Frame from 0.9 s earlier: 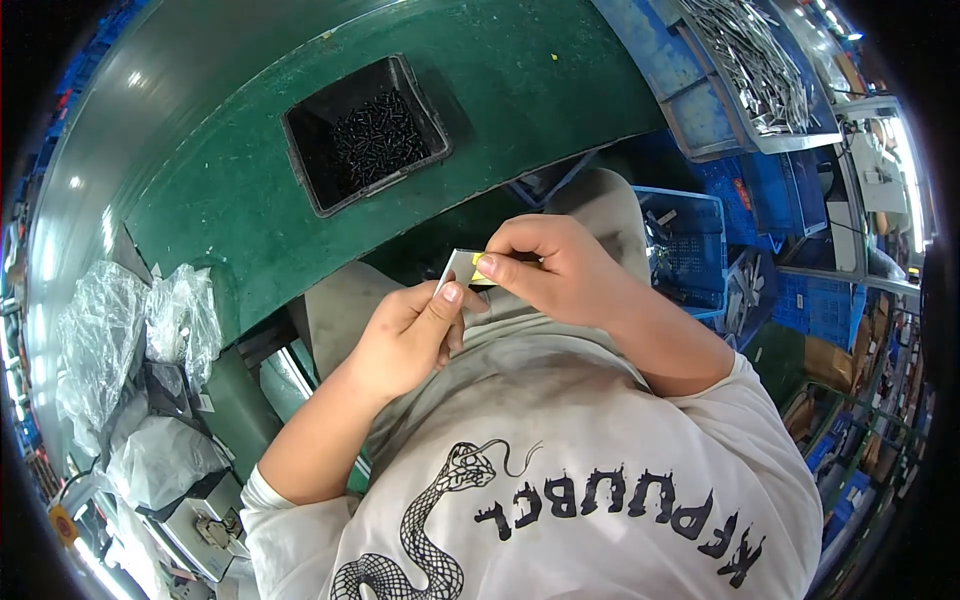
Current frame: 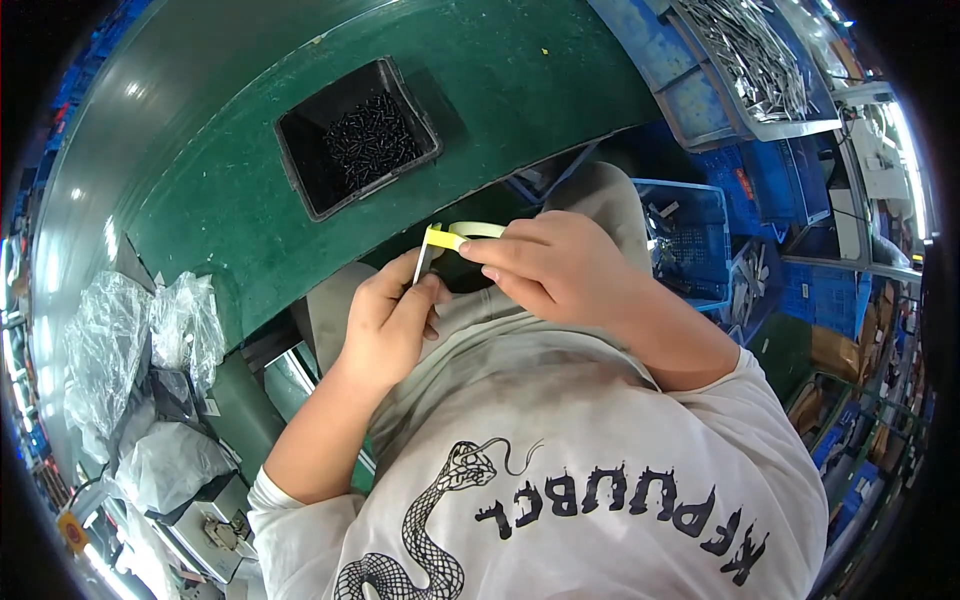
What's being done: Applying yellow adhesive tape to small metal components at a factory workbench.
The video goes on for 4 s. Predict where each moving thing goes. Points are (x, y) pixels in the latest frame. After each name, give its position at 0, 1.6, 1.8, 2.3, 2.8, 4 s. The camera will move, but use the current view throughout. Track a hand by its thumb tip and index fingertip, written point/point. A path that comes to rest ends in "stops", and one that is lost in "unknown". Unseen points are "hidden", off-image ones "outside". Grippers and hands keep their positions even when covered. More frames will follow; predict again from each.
yellow tape roll: (485, 235) (505, 223) (508, 222) (507, 226) (526, 212) hidden
flat metal strip with holes: (423, 261) (416, 258) (419, 265) (422, 281) (434, 289) (388, 206)
left hand: (428, 279)/(436, 255) (420, 258)/(432, 255) (414, 258)/(433, 254) (417, 266)/(438, 260) (439, 238)/(457, 249) (377, 95)/(375, 141)
right hand: (498, 271)/(467, 240) (499, 262)/(470, 237) (503, 257)/(476, 230) (500, 259)/(470, 234) (520, 257)/(477, 236) (459, 110)/(434, 118)

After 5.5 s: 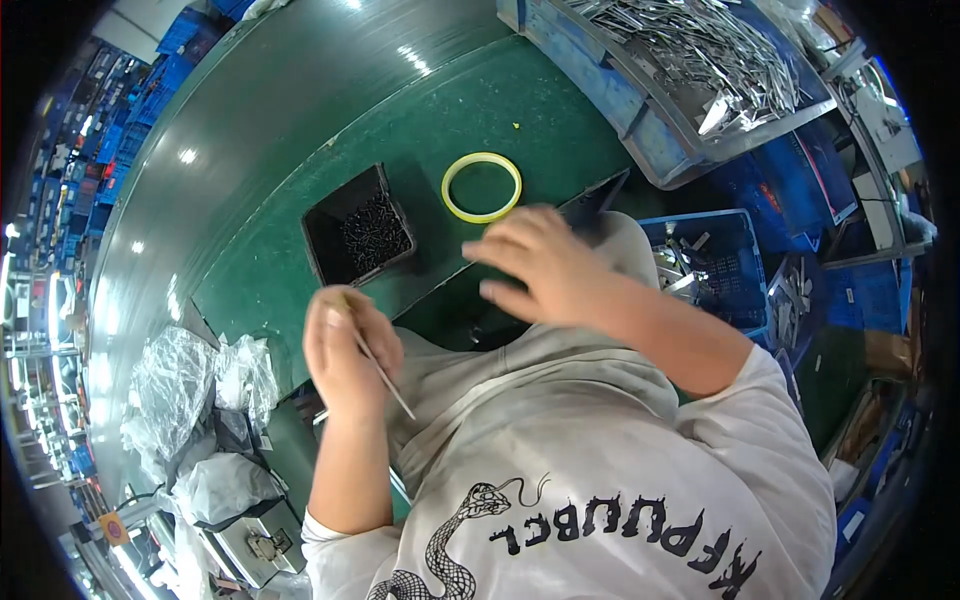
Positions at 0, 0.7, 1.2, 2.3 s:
flat metal strip with holes: (378, 367) (525, 366) (719, 270) hidden
left hand: (326, 297)/(363, 297) (547, 365)/(557, 344) (275, 341)/(263, 330) (307, 321)/(289, 316)
right hand: (491, 294)/(469, 259) (537, 388)/(529, 371) (750, 268)/(761, 227) (642, 121)/(659, 121)

